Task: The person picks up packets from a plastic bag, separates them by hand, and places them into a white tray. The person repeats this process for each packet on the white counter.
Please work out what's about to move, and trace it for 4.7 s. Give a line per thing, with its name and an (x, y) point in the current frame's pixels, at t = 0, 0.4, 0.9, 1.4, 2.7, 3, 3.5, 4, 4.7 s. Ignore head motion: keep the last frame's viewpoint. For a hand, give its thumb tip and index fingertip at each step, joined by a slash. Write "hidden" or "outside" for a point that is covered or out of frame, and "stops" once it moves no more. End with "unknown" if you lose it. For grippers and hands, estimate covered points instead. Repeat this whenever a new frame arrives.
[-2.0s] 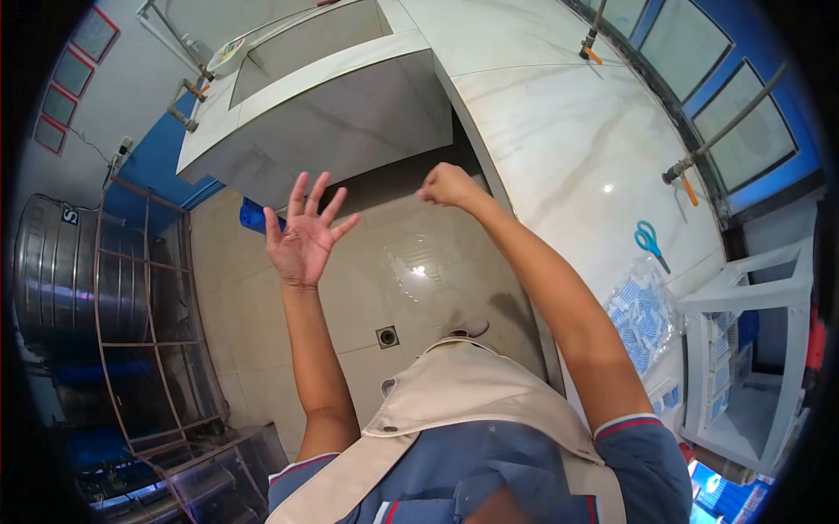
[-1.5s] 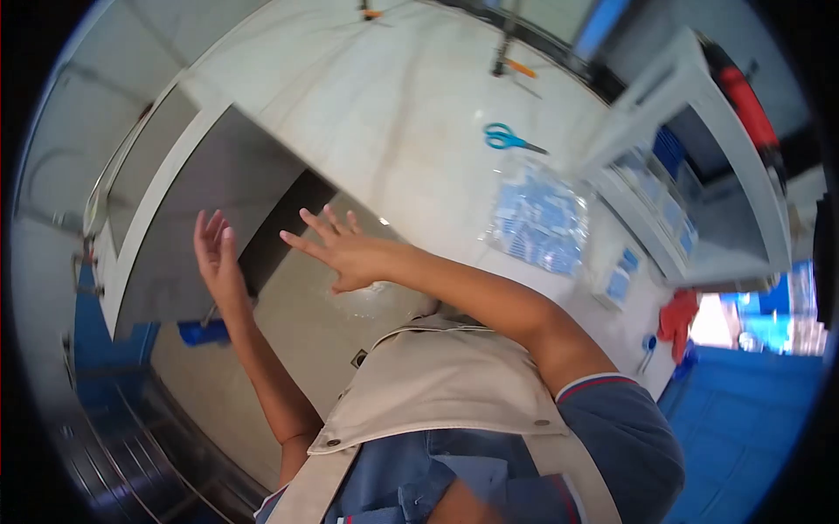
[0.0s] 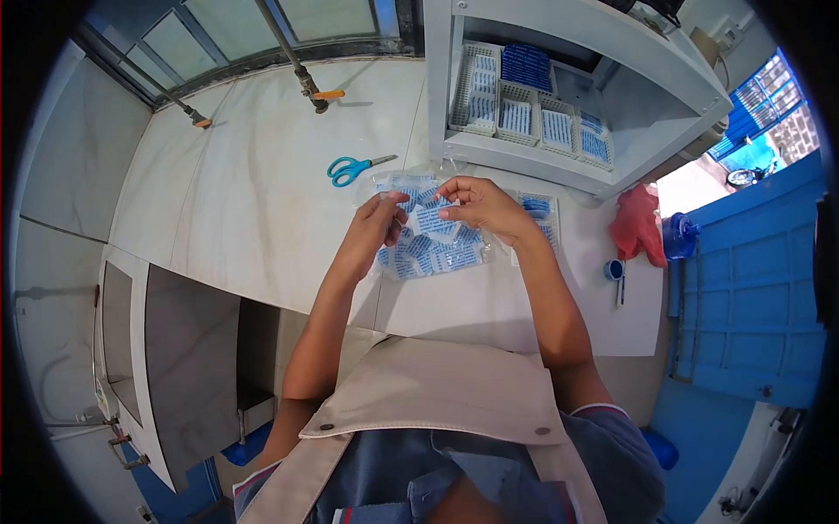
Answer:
stack of blue-and-white packets: (427, 214) (437, 212) (442, 197) (439, 191) (446, 193) (440, 202) (436, 228) (416, 199) (416, 203)
small blue-and-white packet: hidden hidden hidden hidden hidden (470, 139) (470, 139) (458, 88) hidden
left hand: (401, 204)/(408, 203) (428, 213)/(423, 217) (414, 202)/(412, 201) (413, 206)/(415, 204) (420, 198)/(423, 194) (409, 188)/(424, 185) (439, 187)/(460, 211) (431, 182)/(438, 159) (406, 171)/(415, 165)
right hand: (439, 215)/(436, 198) (449, 186)/(443, 186) (468, 179)/(467, 166) (468, 172)/(465, 160) (466, 188)/(469, 187) (453, 200)/(452, 197) (444, 214)/(447, 206) (460, 87)/(463, 74) (453, 160)/(452, 146)

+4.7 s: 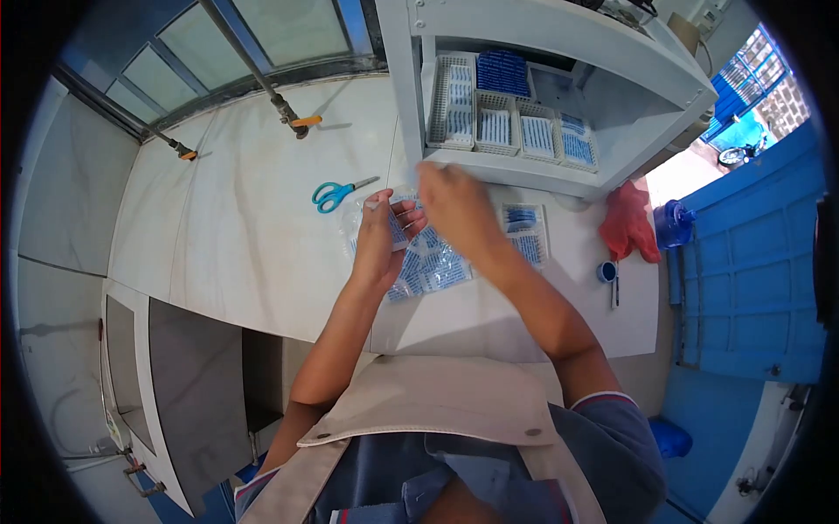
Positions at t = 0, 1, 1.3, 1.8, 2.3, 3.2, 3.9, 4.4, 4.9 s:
stack of blue-and-white packets: (397, 228) (364, 246) (369, 250) (378, 257) (386, 264) (385, 270) (405, 250) (373, 250) (371, 250)
short strip of blue-and-white packets: hidden (427, 223) (422, 220) (444, 225) (426, 250) hidden hidden hidden hidden
left hand: (384, 198)/(394, 190) (375, 241)/(376, 228) (410, 234)/(395, 217) (396, 231)/(397, 210) (398, 227)/(412, 232) (382, 247)/(392, 228) (400, 247)/(407, 233) (376, 248)/(365, 221) (374, 231)/(380, 216)
right hand: (429, 183)/(428, 169) (417, 222)/(423, 211) (423, 221)/(427, 214) (438, 222)/(443, 217) (436, 247)/(436, 236) (419, 216)/(420, 200) (414, 248)/(417, 238) (399, 223)/(389, 211) (416, 238)/(413, 229)

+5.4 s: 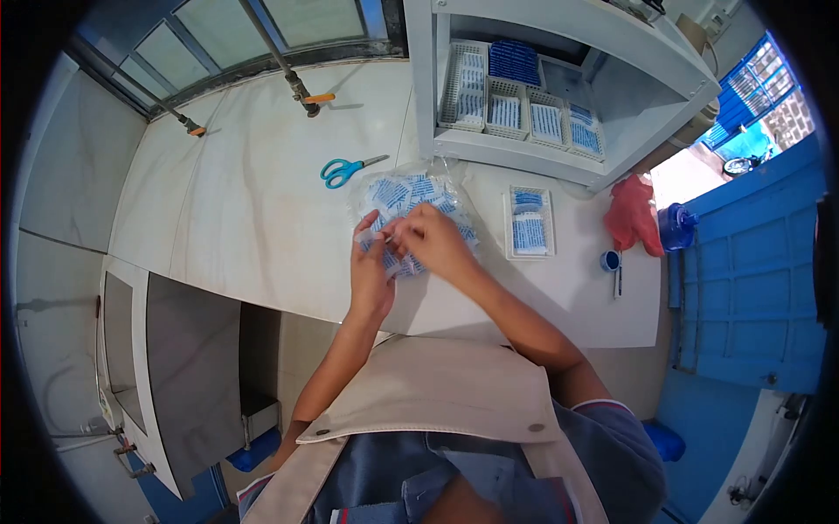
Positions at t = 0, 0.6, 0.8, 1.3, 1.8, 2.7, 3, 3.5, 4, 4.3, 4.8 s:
stack of blue-and-white packets: (383, 246) (378, 223) (389, 215) (391, 212) (407, 222) (415, 221) (413, 220) (413, 210) (407, 207) (405, 204) hidden
bunch of blue-and-white packets: hidden (418, 211) (427, 206) (434, 216) (437, 208) (449, 205) (449, 205) (453, 204) (445, 209) (451, 219) hidden
left hand: (378, 231)/(375, 212) (383, 216)/(384, 198) (408, 205)/(403, 192) (420, 213)/(410, 202) (430, 213)/(423, 197) (434, 210)/(433, 197) (422, 210)/(422, 189) (433, 209)/(425, 188) (434, 202)/(426, 191) (430, 203)/(426, 204) (414, 193)/(429, 185)
right hand: (403, 231)/(401, 217) (416, 210)/(419, 202) (426, 207)/(429, 198) (442, 219)/(433, 192) (441, 210)/(448, 182) (465, 200)/(458, 192) (463, 202)/(457, 193) (464, 202)/(465, 189) (450, 205)/(447, 208) (461, 201)/(458, 207) (434, 226)/(434, 224)

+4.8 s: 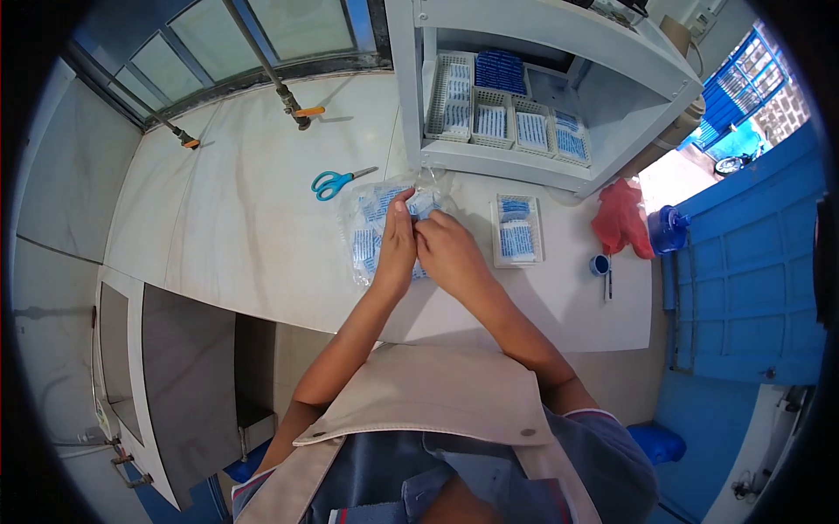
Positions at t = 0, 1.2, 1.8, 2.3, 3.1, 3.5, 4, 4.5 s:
left hand: (401, 203)/(416, 195) (368, 217)/(396, 217) (520, 225)/(519, 211) (506, 221)/(511, 217) (462, 231)/(470, 209) (373, 221)/(375, 197) (392, 226)/(391, 219) (373, 232)/(372, 229)
right hand: (421, 236)/(421, 233) (398, 257)/(393, 245) (544, 223)/(541, 211) (535, 222)/(531, 211) (502, 213)/(499, 194) (403, 209)/(392, 197) (407, 216)/(399, 208) (414, 206)/(413, 206)

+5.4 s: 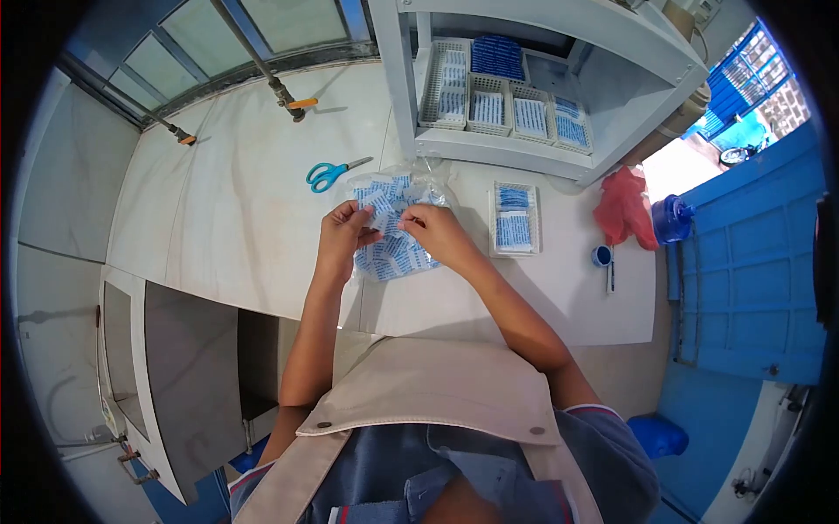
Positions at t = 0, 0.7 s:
strip of blue-and-white packets: (381, 214) (431, 210)
left hand: (371, 209)/(373, 213) (420, 216)/(417, 226)
right hand: (402, 225)/(406, 225) (448, 217)/(448, 217)

